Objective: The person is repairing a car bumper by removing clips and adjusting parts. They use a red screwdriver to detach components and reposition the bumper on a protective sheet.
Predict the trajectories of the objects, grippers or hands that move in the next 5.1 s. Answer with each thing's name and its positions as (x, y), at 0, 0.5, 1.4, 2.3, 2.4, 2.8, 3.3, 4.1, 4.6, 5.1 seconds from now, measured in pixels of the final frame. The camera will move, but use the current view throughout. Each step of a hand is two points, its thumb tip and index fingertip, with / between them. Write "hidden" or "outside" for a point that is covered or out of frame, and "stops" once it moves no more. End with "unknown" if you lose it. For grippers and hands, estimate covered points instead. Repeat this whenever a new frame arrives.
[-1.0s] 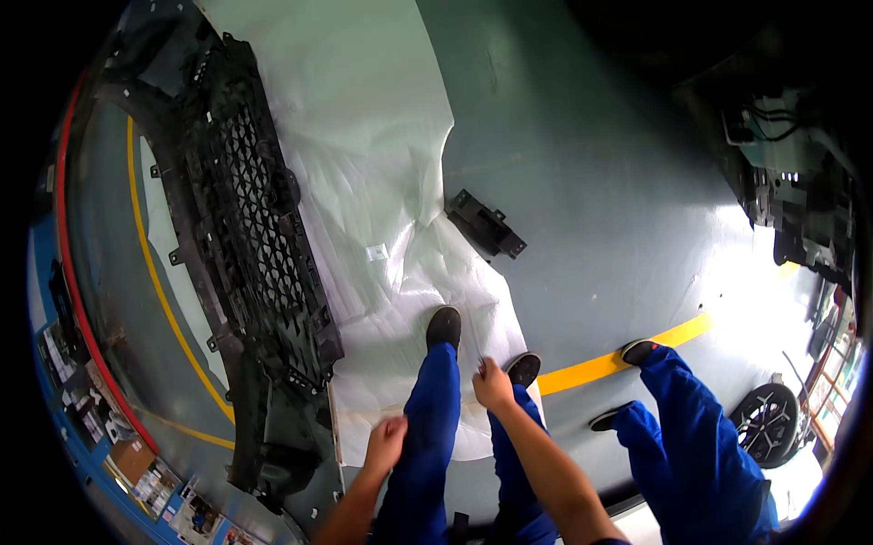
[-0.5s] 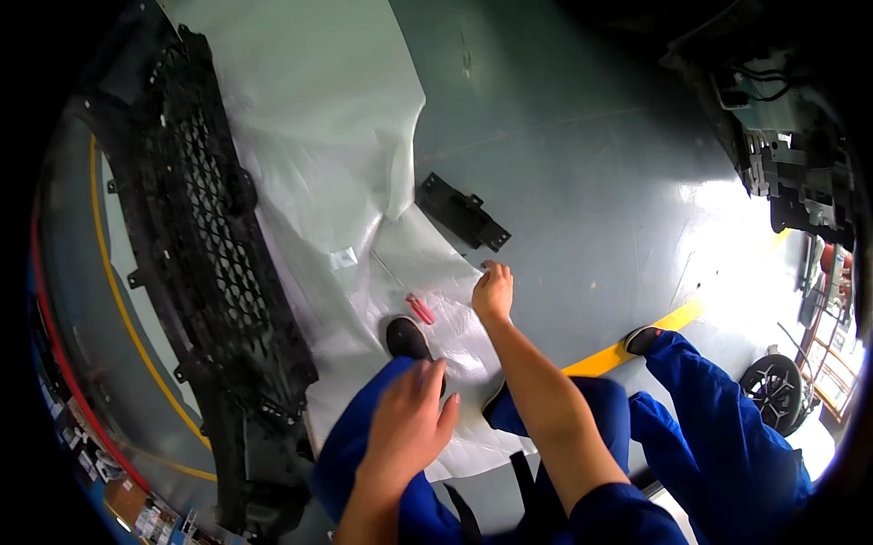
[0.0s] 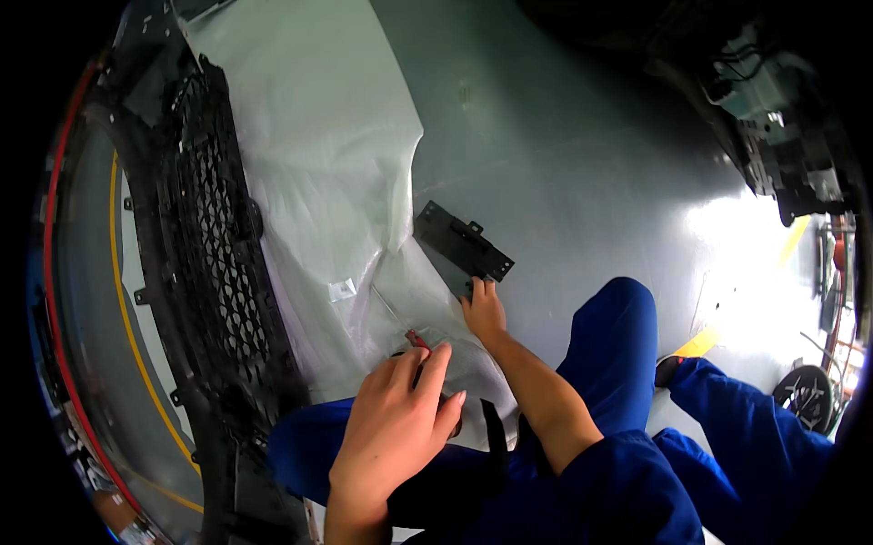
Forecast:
black plastic bracket: (462, 243) (462, 243) (460, 241) (468, 246) (475, 254) (464, 248) (478, 265) (478, 261) (475, 264) (481, 238)
left hand: (456, 398)/(443, 351) (474, 335)/(465, 317) (433, 270)/(426, 258) (442, 255)/(438, 258) (451, 259)/(447, 265) (445, 254)/(435, 255) (432, 246)/(420, 233) (429, 246)/(428, 241) (469, 283)/(471, 277) (429, 322)/(428, 315)
right hand: (463, 302)/(476, 284) (467, 298)/(467, 295) (458, 249)/(457, 242) (506, 258)/(500, 253) (511, 263)/(504, 260) (504, 270)/(497, 266) (511, 279)/(505, 275) (515, 281)/(511, 278) (513, 280)/(508, 277) (508, 265)/(516, 256)

